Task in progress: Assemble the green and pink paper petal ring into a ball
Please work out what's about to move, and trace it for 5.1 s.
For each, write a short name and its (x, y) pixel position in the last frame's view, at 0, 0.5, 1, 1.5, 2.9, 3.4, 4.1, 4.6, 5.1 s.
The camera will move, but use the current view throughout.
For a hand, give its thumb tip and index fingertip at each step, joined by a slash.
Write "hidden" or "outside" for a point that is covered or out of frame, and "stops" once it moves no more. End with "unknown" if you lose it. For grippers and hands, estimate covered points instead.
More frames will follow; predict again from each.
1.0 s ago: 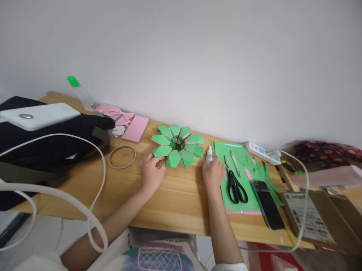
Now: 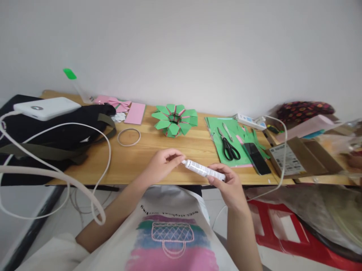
green and pink paper petal ring: (175, 120) (175, 120) (175, 119) (179, 115) hidden hidden (176, 107) stops
white glue tube: (204, 171) (215, 172) (206, 144) (199, 135) (210, 143) (208, 149) (210, 146) (207, 138) (208, 137)
small white glue cap: (184, 162) (194, 166) (193, 149) (186, 142) hidden hidden (196, 144) (197, 127) hidden
left hand: (184, 156)/(184, 160) (194, 161)/(193, 166) (166, 138)/(163, 133) (172, 133)/(168, 127) unknown
right hand: (207, 176)/(211, 167) (224, 165)/(209, 165) (213, 133)/(204, 135) (203, 125)/(196, 124) (206, 134)/(198, 137) (205, 138)/(197, 142) (225, 137)/(210, 143) (205, 139)/(205, 136) unknown

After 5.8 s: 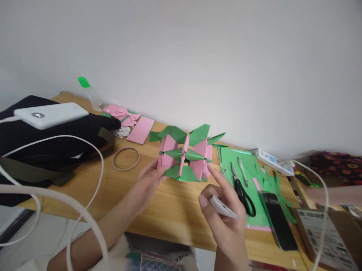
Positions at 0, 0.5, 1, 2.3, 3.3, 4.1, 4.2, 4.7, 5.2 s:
green and pink paper petal ring: (186, 154) (183, 148) (188, 150) (192, 157) (192, 160) (182, 166) (183, 169) (184, 174) (184, 176)
white glue tube: (223, 207) (205, 205) (207, 183) (206, 194) (216, 206) (212, 201) (212, 201) (230, 208) (238, 247)
small white glue cap: hidden hidden hidden (181, 214) (188, 228) (195, 221) (195, 221) (207, 223) (198, 249)
left hand: (167, 165)/(172, 159) (166, 161)/(169, 157) (179, 167)/(177, 159) (180, 186)/(187, 179) (181, 181)/(184, 183) (177, 185)/(183, 188) (177, 188)/(184, 191) (181, 195)/(185, 198) (195, 235)/(190, 231)
right hand: (200, 197)/(209, 167) (192, 203)/(190, 173) (190, 178)/(192, 166) (214, 180)/(207, 188) (221, 187)/(214, 199) (213, 182)/(204, 180) (213, 182)/(203, 182) (235, 193)/(223, 194) (270, 244)/(227, 234)

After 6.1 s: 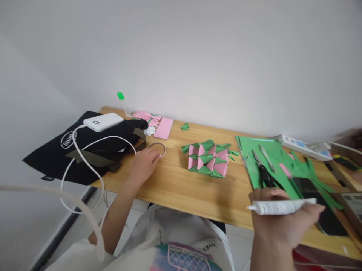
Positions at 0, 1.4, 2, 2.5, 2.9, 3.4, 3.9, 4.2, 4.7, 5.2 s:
green and pink paper petal ring: (208, 159) (211, 155) (212, 152) (212, 151) (213, 151) (213, 152) (212, 152) (211, 152) (211, 152) (208, 153)
white glue tube: (282, 206) (260, 200) (231, 200) (223, 191) (223, 191) (222, 191) (246, 194) (259, 190) (256, 189) (254, 191)
left hand: (160, 157)/(161, 159) (214, 171)/(215, 168) (213, 164)/(216, 164) (213, 163)/(216, 164) (213, 164)/(217, 164) (210, 165)/(215, 169) (211, 165)/(214, 169) (210, 165)/(214, 169) (210, 165)/(215, 169) (203, 166)/(206, 166)
right hand: (337, 207)/(273, 198) (276, 195)/(253, 192) (226, 194)/(221, 175) (217, 184)/(214, 166) (216, 183)/(213, 168) (218, 183)/(213, 168) (246, 184)/(238, 185) (265, 183)/(254, 182) (278, 182)/(257, 184) (276, 184)/(253, 186)

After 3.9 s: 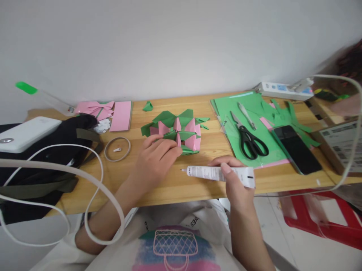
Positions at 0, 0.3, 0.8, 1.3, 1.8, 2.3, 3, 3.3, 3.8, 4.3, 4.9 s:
white glue tube: (219, 175) (233, 168) (232, 164) (231, 165) (220, 170) (197, 173) (202, 177) (203, 179) (203, 179) (209, 178) (218, 180)
small white glue cap: (117, 150) (117, 150) (117, 150) (117, 150) (123, 159) (136, 180) (143, 190) (147, 189) (148, 189) (155, 183) (163, 177)
left hand: (175, 151)/(181, 154) (175, 152)/(181, 155) (174, 152)/(181, 155) (165, 157)/(166, 157) (114, 153)/(119, 151) (132, 181)/(134, 177) (146, 190)/(145, 191) (148, 189)/(149, 189) (152, 190)/(150, 188) (156, 184)/(159, 184) (165, 179)/(170, 175)
right hand: (219, 162)/(210, 166) (240, 156)/(227, 159) (255, 149)/(233, 156) (253, 152)/(230, 159) (239, 161)/(219, 164) (208, 162)/(194, 165) (210, 165)/(198, 169) (211, 166)/(200, 170) (210, 166)/(200, 170) (222, 168)/(207, 171) (236, 171)/(215, 171)

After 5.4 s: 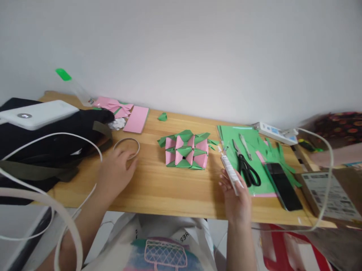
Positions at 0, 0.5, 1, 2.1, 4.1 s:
white glue tube: (231, 173) (227, 166) (217, 166) (218, 174) (218, 174)
thin tape roll: (127, 149) (127, 150) (147, 158) outside outside
left hand: (137, 158)/(136, 156) (133, 157)/(133, 158) (137, 169)/(138, 167) outside/(172, 224) outside/(184, 217)
right hand: (236, 180)/(233, 171) (220, 172)/(226, 167) (218, 173)/(223, 165) (198, 216)/(190, 206) unknown

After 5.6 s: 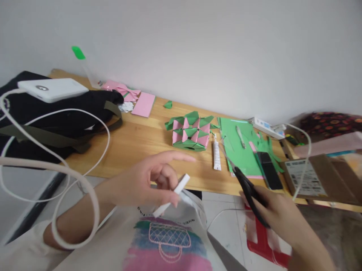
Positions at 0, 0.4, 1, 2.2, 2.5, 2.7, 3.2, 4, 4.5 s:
thin tape roll: (172, 195) (130, 135) (129, 139) stops
black-handled scissors: (244, 184) (241, 150) (238, 155) stops
small white piece of tape: hidden (147, 125) (193, 160) (199, 174) (199, 169) (206, 156) (207, 152) (206, 159) (205, 148)
left hand: (180, 200)/(191, 161) (142, 138)/(147, 130) (188, 164)/(193, 157) (194, 175)/(202, 171) (187, 163)/(194, 162) (186, 152)/(194, 150) (198, 148)/(204, 146) (193, 152)/(199, 150) (197, 143)/(199, 137)
right hand: (241, 191)/(246, 201) (239, 156)/(242, 160) (204, 177)/(203, 174) (207, 183)/(201, 181) (204, 171)/(202, 172) (210, 161)/(209, 160) (209, 156)/(209, 153) (207, 162)/(208, 161) (207, 154)/(207, 151)

